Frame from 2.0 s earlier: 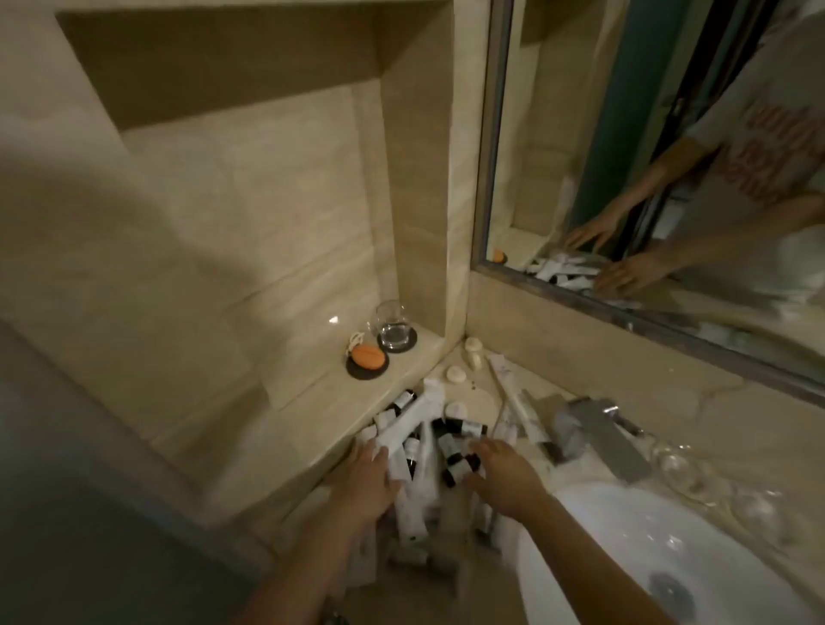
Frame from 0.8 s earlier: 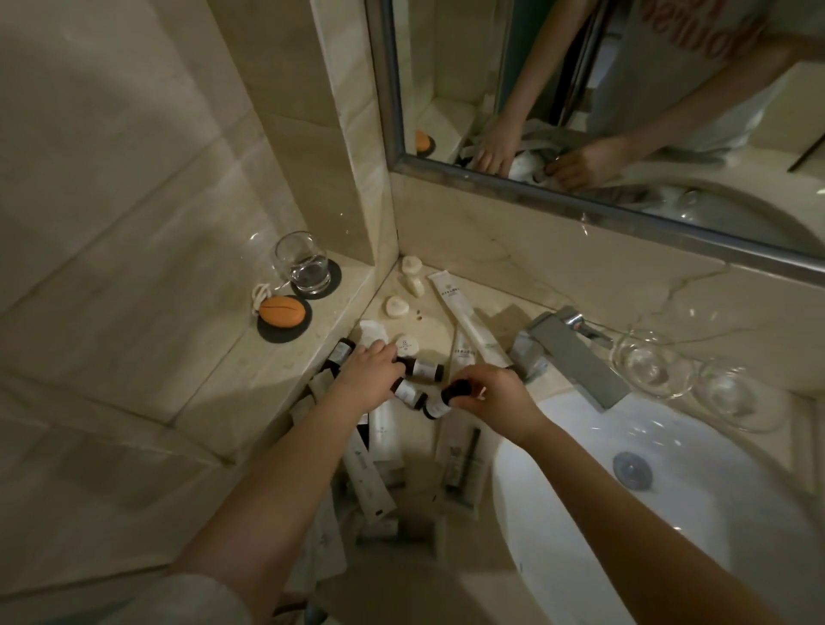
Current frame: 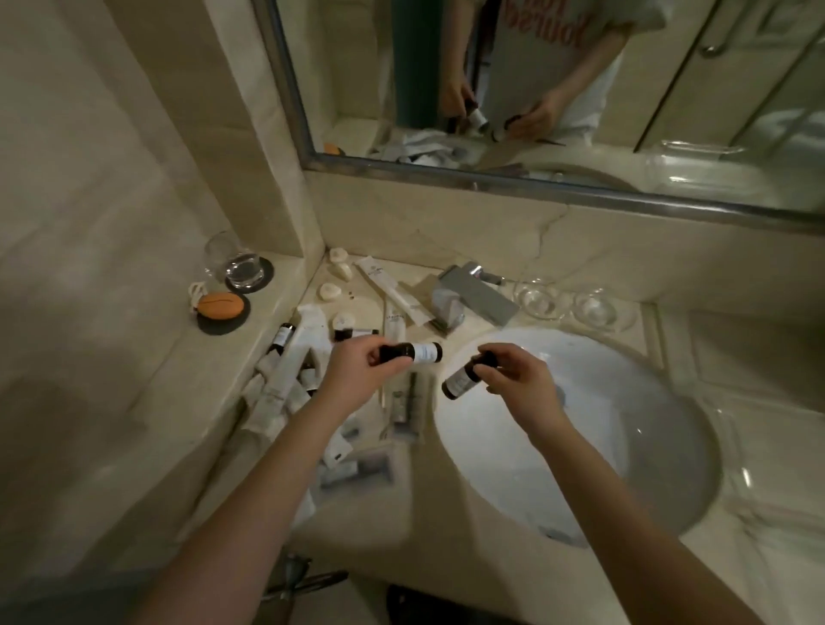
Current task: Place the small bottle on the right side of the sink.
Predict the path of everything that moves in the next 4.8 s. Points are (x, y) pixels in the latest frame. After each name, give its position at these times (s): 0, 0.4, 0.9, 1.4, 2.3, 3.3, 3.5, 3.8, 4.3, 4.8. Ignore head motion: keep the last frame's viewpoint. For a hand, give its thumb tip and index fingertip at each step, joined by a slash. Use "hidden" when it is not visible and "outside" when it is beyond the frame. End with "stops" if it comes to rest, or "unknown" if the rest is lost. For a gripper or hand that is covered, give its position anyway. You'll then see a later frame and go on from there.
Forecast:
small dark bottle with white label: (468, 375) (643, 409) (804, 378) (783, 314) outside outside outside outside outside outside
small dark bottle with white label: (412, 352) (552, 366) (698, 347) (723, 305) (778, 296) outside outside outside outside outside
left hand: (407, 360)/(401, 348) (542, 365)/(543, 357) (684, 348)/(686, 341) (713, 304)/(707, 303) (770, 294)/(757, 290) outside/(816, 291) outside/(816, 290) outside stops
right hand: (477, 368)/(478, 351) (643, 403)/(656, 393) (784, 375)/(802, 359) (762, 316)/(769, 299) outside/(822, 291) outside stops

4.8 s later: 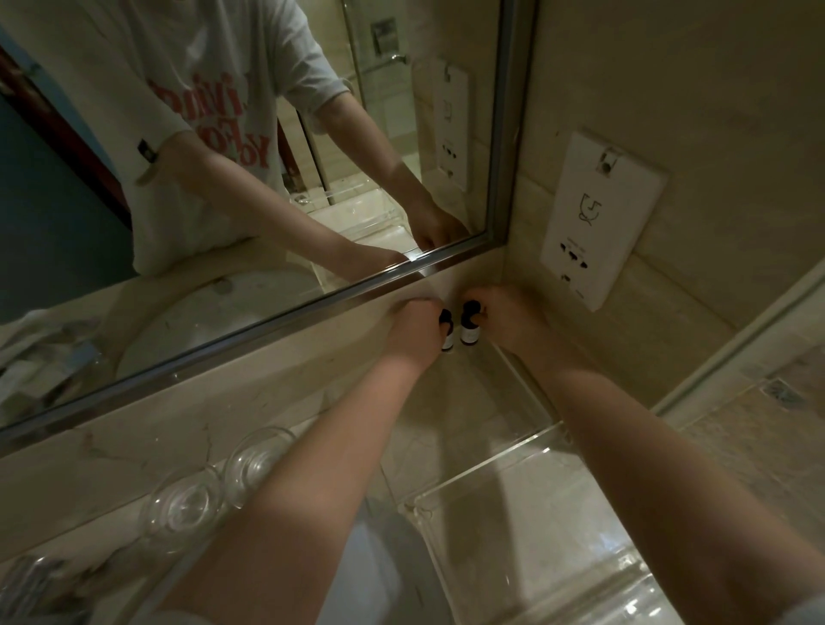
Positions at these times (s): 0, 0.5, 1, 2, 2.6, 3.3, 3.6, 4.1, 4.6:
left hand: (441, 317)/(438, 323) (441, 317)/(442, 323) (436, 322)/(436, 317) outside outside outside outside outside outside
right hand: (475, 314)/(464, 310) (476, 310)/(466, 309) (475, 317)/(466, 312) outside/(202, 624) outside outside outside outside outside

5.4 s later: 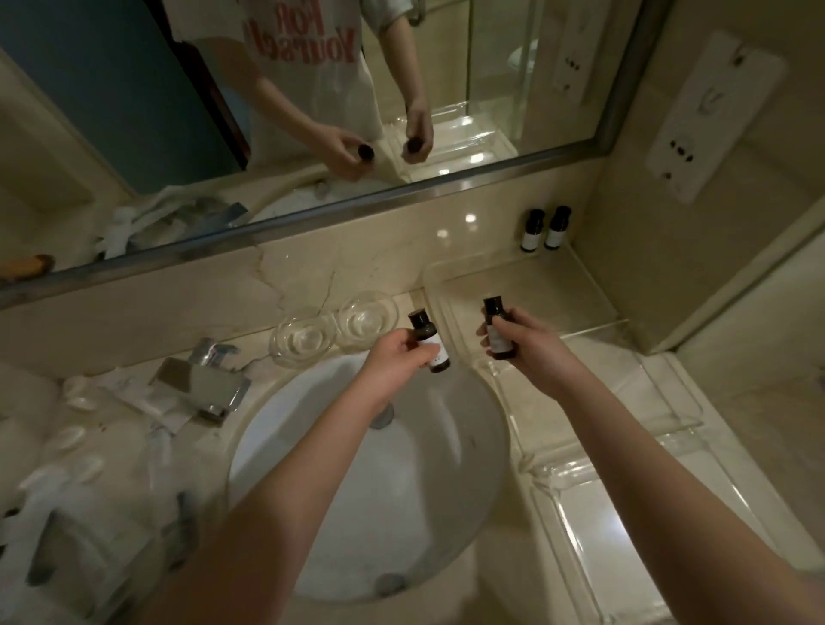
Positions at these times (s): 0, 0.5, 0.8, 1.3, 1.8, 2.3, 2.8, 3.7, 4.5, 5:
small dark bottle with white label: (498, 327) (495, 269) (496, 267) (512, 239) (503, 238) stops
small dark bottle with white label: (429, 341) (452, 271) (458, 274) (465, 252) (479, 239) stops
left hand: (436, 347)/(435, 340) (457, 284)/(452, 280) (466, 289)/(455, 280) (465, 247)/(462, 241) (478, 235)/(472, 236) (479, 236)/(472, 237) (479, 233)/(473, 235) (484, 229)/(478, 231) stops
right hand: (492, 322)/(481, 317) (496, 273)/(486, 256) (493, 271)/(493, 243) (517, 226)/(510, 221) (509, 224)/(502, 222) stops

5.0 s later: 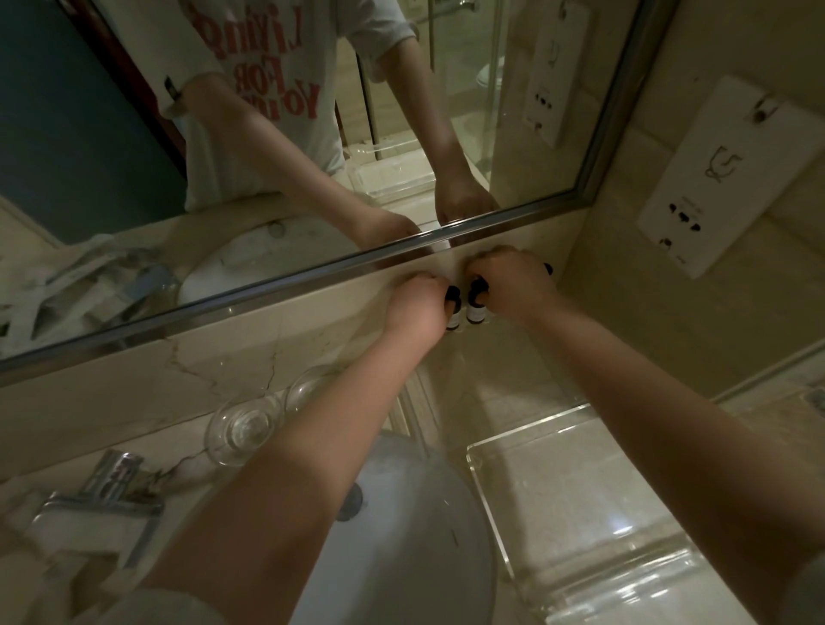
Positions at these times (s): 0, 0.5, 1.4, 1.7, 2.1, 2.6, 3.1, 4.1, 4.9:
small dark bottle with white label: hidden hidden outside outside outside outside outside outside (235, 573)
small dark bottle with white label: hidden hidden hidden hidden outside outside outside outside (140, 580)
left hand: (450, 292)/(442, 294) (421, 319)/(403, 302) outside outside outside outside outside outside (117, 576)/(118, 556)
right hand: (479, 289)/(472, 282) (469, 308)/(466, 289) outside outside outside outside outside outside (201, 585)/(196, 569)

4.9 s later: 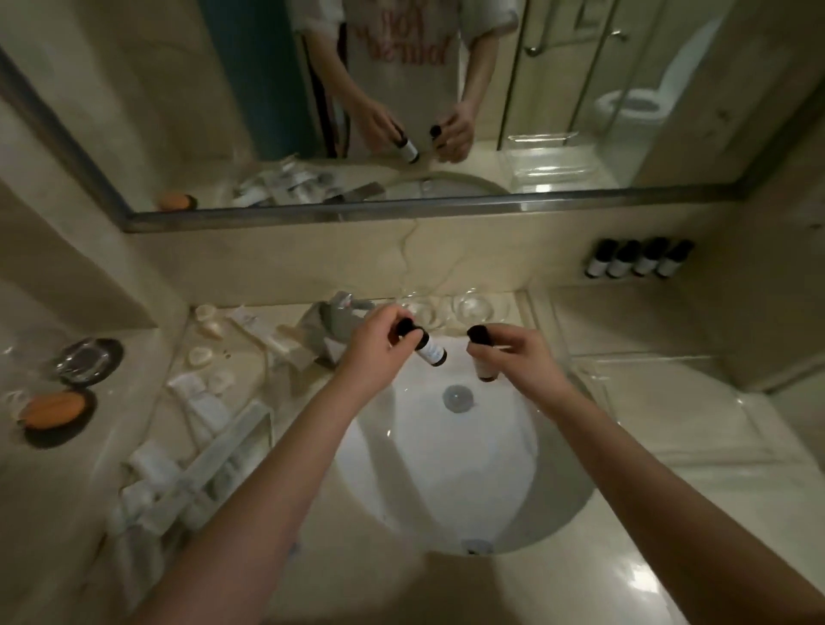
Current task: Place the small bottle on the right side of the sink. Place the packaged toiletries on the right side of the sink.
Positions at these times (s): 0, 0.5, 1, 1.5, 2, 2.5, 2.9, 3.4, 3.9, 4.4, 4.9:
small dark bottle with white label: (483, 353) (589, 298) (598, 288) (578, 261) stops
small dark bottle with white label: (423, 343) (531, 295) (560, 261) (551, 262) stops
razor in translucent packet: (286, 456) (286, 456) (286, 456) (286, 456) (286, 456) (286, 456) (286, 456) (286, 456) (286, 456) (286, 456) (299, 434)
razor in translucent packet: (259, 553) (259, 553) (259, 553) (259, 553) (259, 553) (259, 553) (259, 553) (259, 553) (259, 553) (259, 553) (271, 539)
left hand: (416, 333)/(413, 325) (533, 282)/(531, 272) (570, 254)/(563, 249) (557, 253)/(551, 251) (560, 255)/(554, 253) (561, 255)/(555, 251) (562, 248)/(552, 242) (518, 288)/(503, 272) (377, 390)/(363, 375) (198, 484)/(185, 474) (263, 524)/(256, 492)
right hand: (468, 350)/(467, 340) (589, 292)/(596, 283) (600, 280)/(603, 272) (585, 246)/(587, 246) (577, 246)/(577, 242) (581, 246)/(577, 244) (588, 245)/(585, 237) (578, 299)/(579, 277) (436, 405)/(433, 377) (274, 478)/(298, 429) (279, 458)/(302, 434)

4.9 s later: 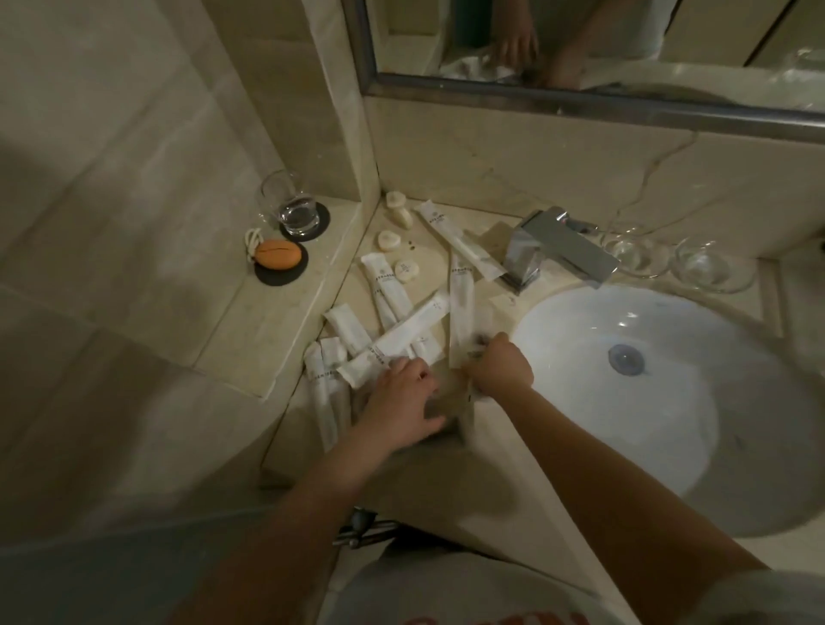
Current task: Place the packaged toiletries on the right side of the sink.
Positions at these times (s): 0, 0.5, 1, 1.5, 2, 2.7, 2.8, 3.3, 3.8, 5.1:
razor in translucent packet: (482, 343) (526, 358) (672, 386) outside outside outside outside outside outside outside
razor in translucent packet: (436, 427) (441, 416) (561, 375) (789, 393) outside (802, 384) (808, 380) (781, 333) (774, 338) outside
left hand: (449, 412)/(440, 382) (454, 428)/(443, 401) (583, 386)/(557, 371) outside/(814, 361) outside outside/(823, 341) outside (822, 323)/(805, 315) (818, 329)/(794, 320) outside
right hand: (463, 359)/(482, 343) (516, 367)/(535, 369) (643, 397)/(657, 364) (822, 445)/outside outside outside outside outside outside outside

